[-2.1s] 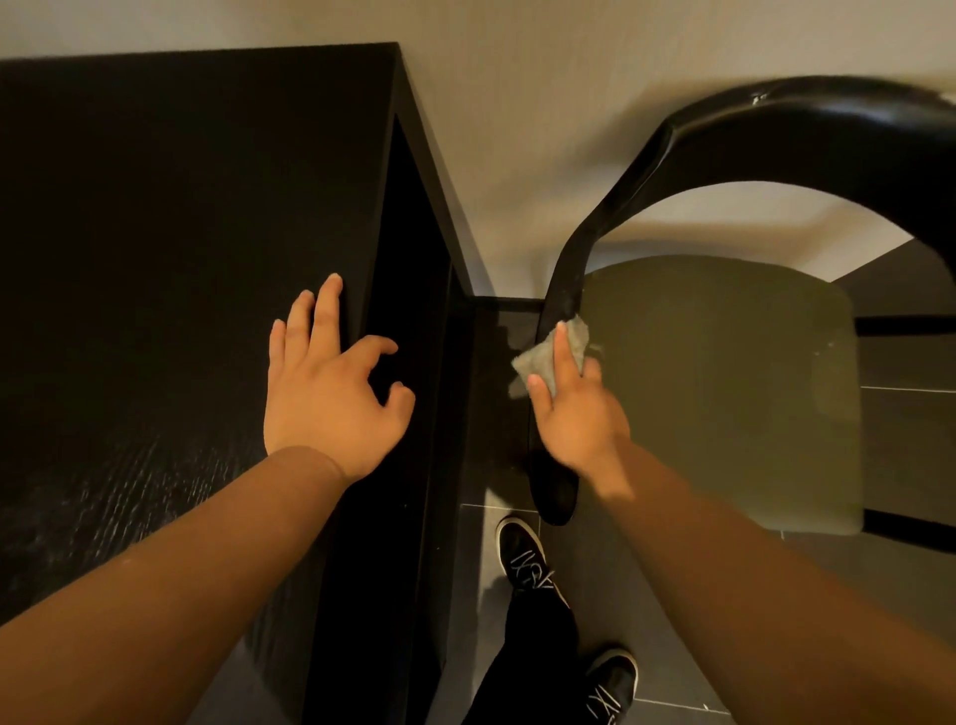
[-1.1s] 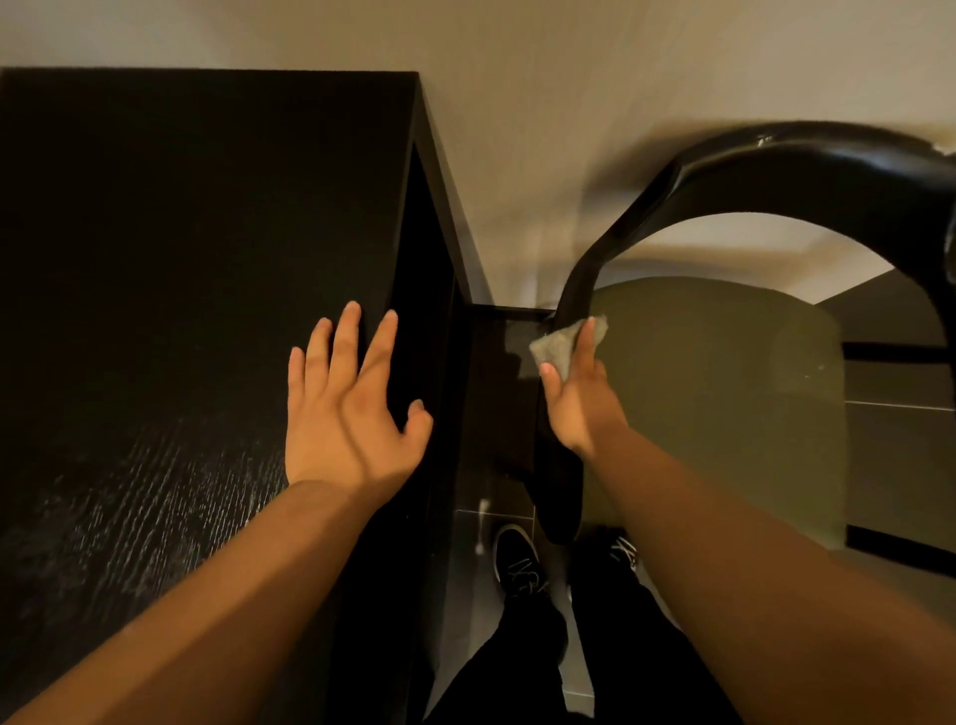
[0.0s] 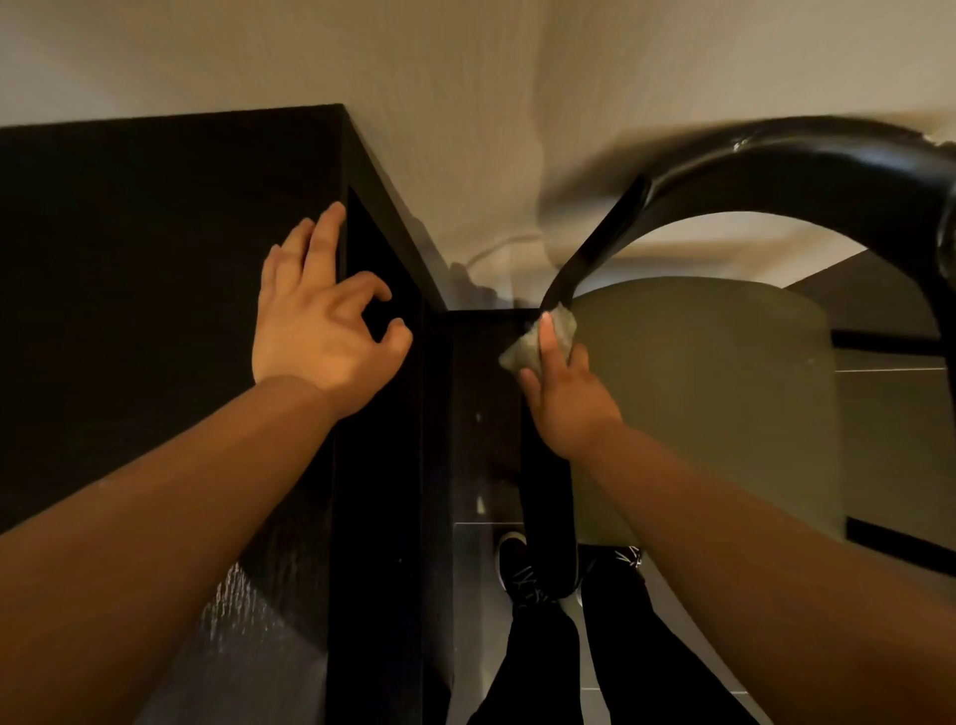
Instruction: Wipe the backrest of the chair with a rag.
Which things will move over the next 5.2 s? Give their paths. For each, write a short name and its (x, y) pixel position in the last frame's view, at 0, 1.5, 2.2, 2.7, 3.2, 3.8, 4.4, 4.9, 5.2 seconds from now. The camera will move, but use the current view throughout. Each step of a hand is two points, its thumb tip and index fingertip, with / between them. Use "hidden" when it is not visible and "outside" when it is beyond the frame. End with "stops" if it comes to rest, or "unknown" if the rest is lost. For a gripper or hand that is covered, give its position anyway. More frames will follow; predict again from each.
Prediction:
small grey rag: (539, 342) (589, 244) (648, 180) (660, 174) (679, 169) (688, 153) (751, 152) (742, 156) (683, 165)
left hand: (399, 316)/(390, 296) (563, 288)/(539, 269) (574, 259)/(564, 279) (579, 259)/(562, 277) (577, 260)/(558, 278) (579, 261)/(563, 278) (578, 261)/(562, 279) stops
right hand: (527, 365)/(549, 311) (612, 261)/(587, 221) (623, 210)/(636, 163) (624, 201)/(645, 150) (644, 202)/(667, 138) (643, 199)/(657, 135) (702, 191)/(750, 126) (689, 184)/(731, 134) (632, 198)/(651, 152)

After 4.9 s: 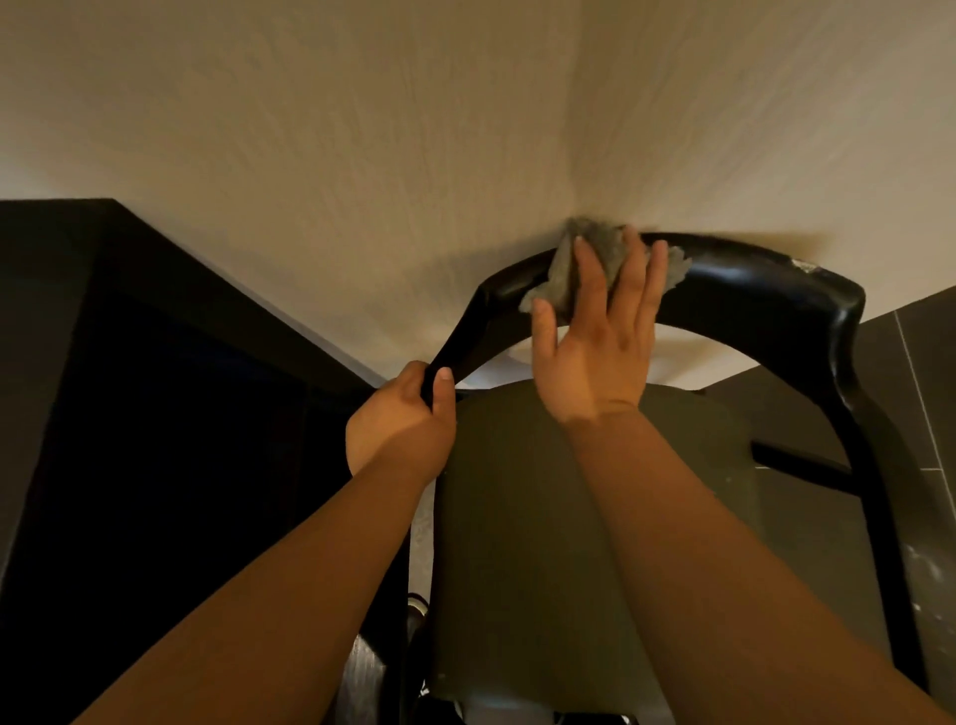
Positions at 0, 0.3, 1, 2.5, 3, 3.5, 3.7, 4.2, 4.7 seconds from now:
small grey rag: (600, 269) (535, 275) (651, 268) (710, 274) (753, 280) (774, 274) (773, 272) (793, 279) (808, 292)
left hand: (436, 369)/(428, 387) (437, 370)/(428, 395) (438, 368)/(433, 380) (576, 262)/(556, 237) (577, 259)/(555, 236) (575, 261)/(554, 232) stops
right hand: (545, 295)/(589, 244) (480, 308)/(501, 259) (600, 297)/(643, 233) (639, 286)/(709, 229) (668, 283)/(747, 235) (698, 282)/(777, 238) (734, 290)/(813, 247) (754, 294)/(821, 268) (770, 306)/(827, 275)

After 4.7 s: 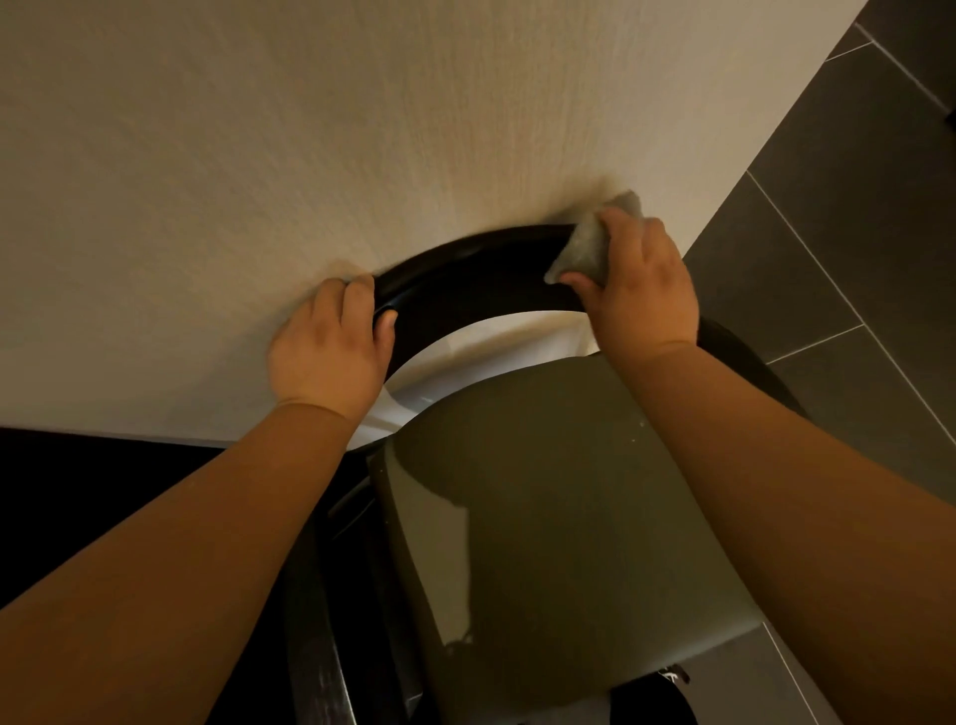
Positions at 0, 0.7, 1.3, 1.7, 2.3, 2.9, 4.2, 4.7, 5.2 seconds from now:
small grey rag: (592, 245) (632, 286) (639, 298) (654, 310) (685, 322) (695, 330) (723, 350) (747, 366) (762, 380)
left hand: (374, 300)/(347, 280) (476, 344)/(465, 283) (588, 281)/(581, 231) (589, 283)/(592, 221) (597, 281)/(601, 216) (603, 282)/(601, 220) (662, 295)/(619, 272) (664, 323)/(652, 294) (678, 341)/(658, 309)
right hand: (564, 270)/(603, 224) (612, 302)/(652, 271) (620, 310)/(660, 290) (641, 326)/(676, 306) (664, 332)/(708, 326) (677, 343)/(719, 329) (704, 357)/(746, 356) (733, 366)/(773, 388) (757, 371)/(780, 398)

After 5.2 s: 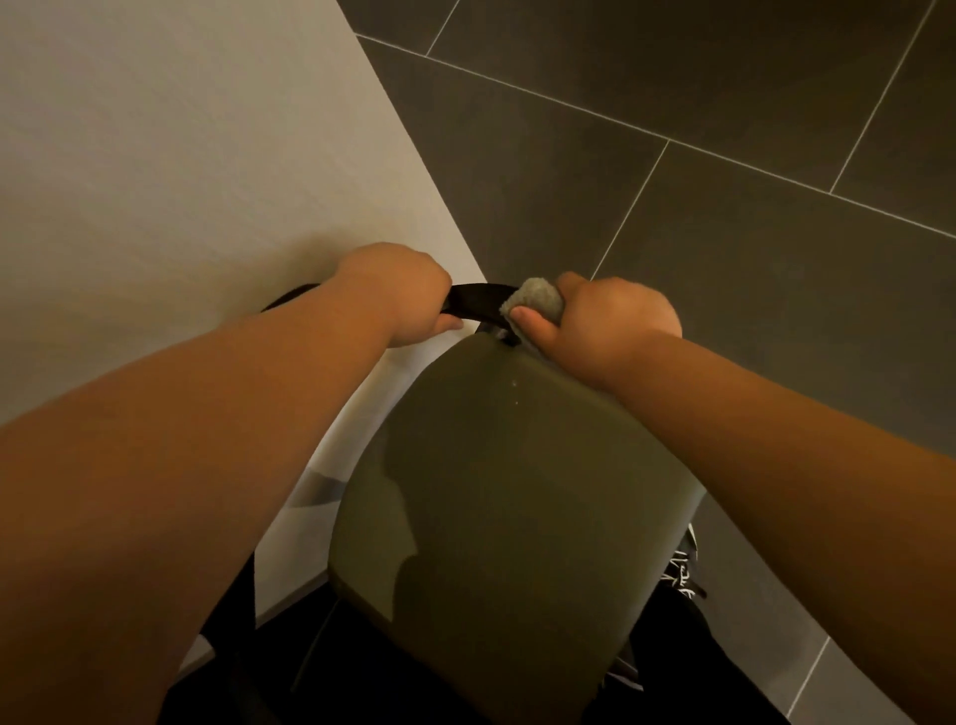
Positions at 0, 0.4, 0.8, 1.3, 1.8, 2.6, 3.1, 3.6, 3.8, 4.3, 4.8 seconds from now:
small grey rag: (535, 305) (566, 318) (595, 337) (618, 347) (660, 364) (659, 359) (694, 381) (726, 392) (786, 435) (792, 432) (784, 441)
left hand: (462, 314)/(428, 300) (522, 279)/(472, 304) (534, 273)/(481, 304) (534, 275)/(483, 305) (533, 274)/(484, 301) (530, 273)/(482, 296) (536, 277)/(498, 296) (685, 347)/(636, 356) stops
right hand: (517, 307)/(566, 304) (546, 324)/(599, 321) (574, 361)/(619, 334) (595, 371)/(638, 336) (629, 361)/(683, 368) (637, 350)/(681, 361) (672, 388)/(716, 368) (714, 393)/(731, 381) (763, 442)/(782, 405) (793, 411)/(779, 437) (772, 443)/(794, 418)

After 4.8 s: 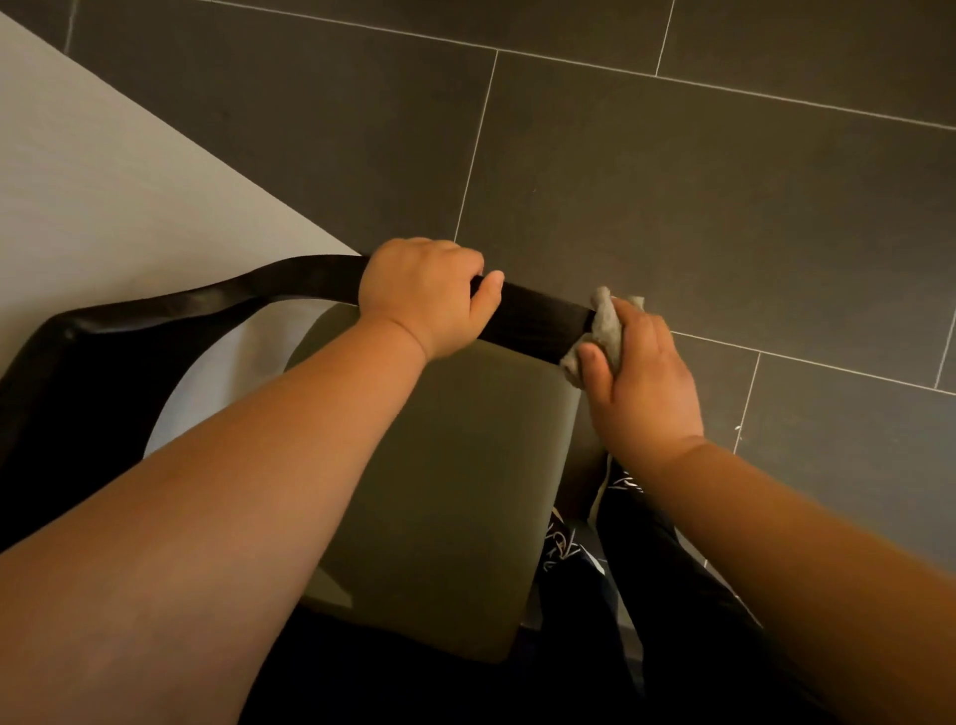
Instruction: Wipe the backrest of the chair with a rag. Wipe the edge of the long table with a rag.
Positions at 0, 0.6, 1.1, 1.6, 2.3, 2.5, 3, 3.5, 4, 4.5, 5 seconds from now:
small grey rag: (600, 335) (558, 311) (589, 316) (573, 324) (554, 318) (536, 304) (600, 376) outside hidden hidden hidden
left hand: (496, 267)/(462, 296) (494, 265)/(461, 292) (490, 259)/(463, 289) (487, 262)/(463, 290) (480, 265)/(450, 275) (473, 304)/(427, 263) (491, 603)/(420, 555) outside unknown
right hand: (587, 340)/(608, 312) (540, 307)/(577, 318) (577, 310)/(581, 320) (551, 345)/(589, 300) (553, 339)/(560, 290) (538, 307)/(543, 283) (596, 382)/(575, 355) outside unknown

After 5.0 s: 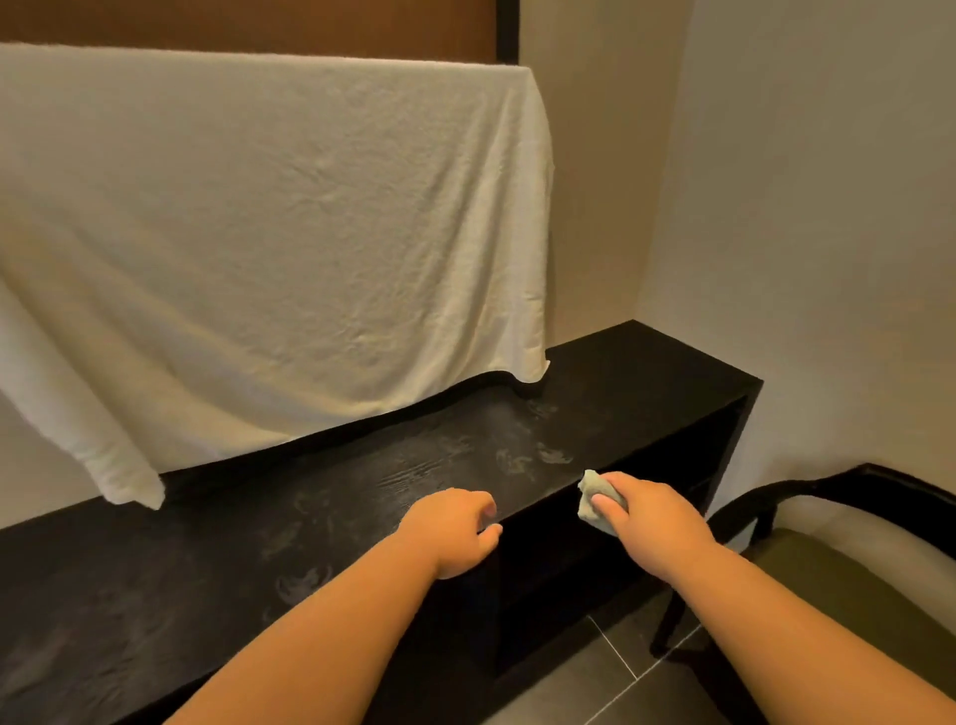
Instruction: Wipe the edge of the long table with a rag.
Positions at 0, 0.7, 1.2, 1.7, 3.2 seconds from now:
small grey rag: (599, 499) (136, 581) outside outside outside
left hand: (499, 523)/(492, 510) outside outside outside outside
right hand: (595, 493)/(589, 486) (121, 577)/(139, 561) outside outside outside

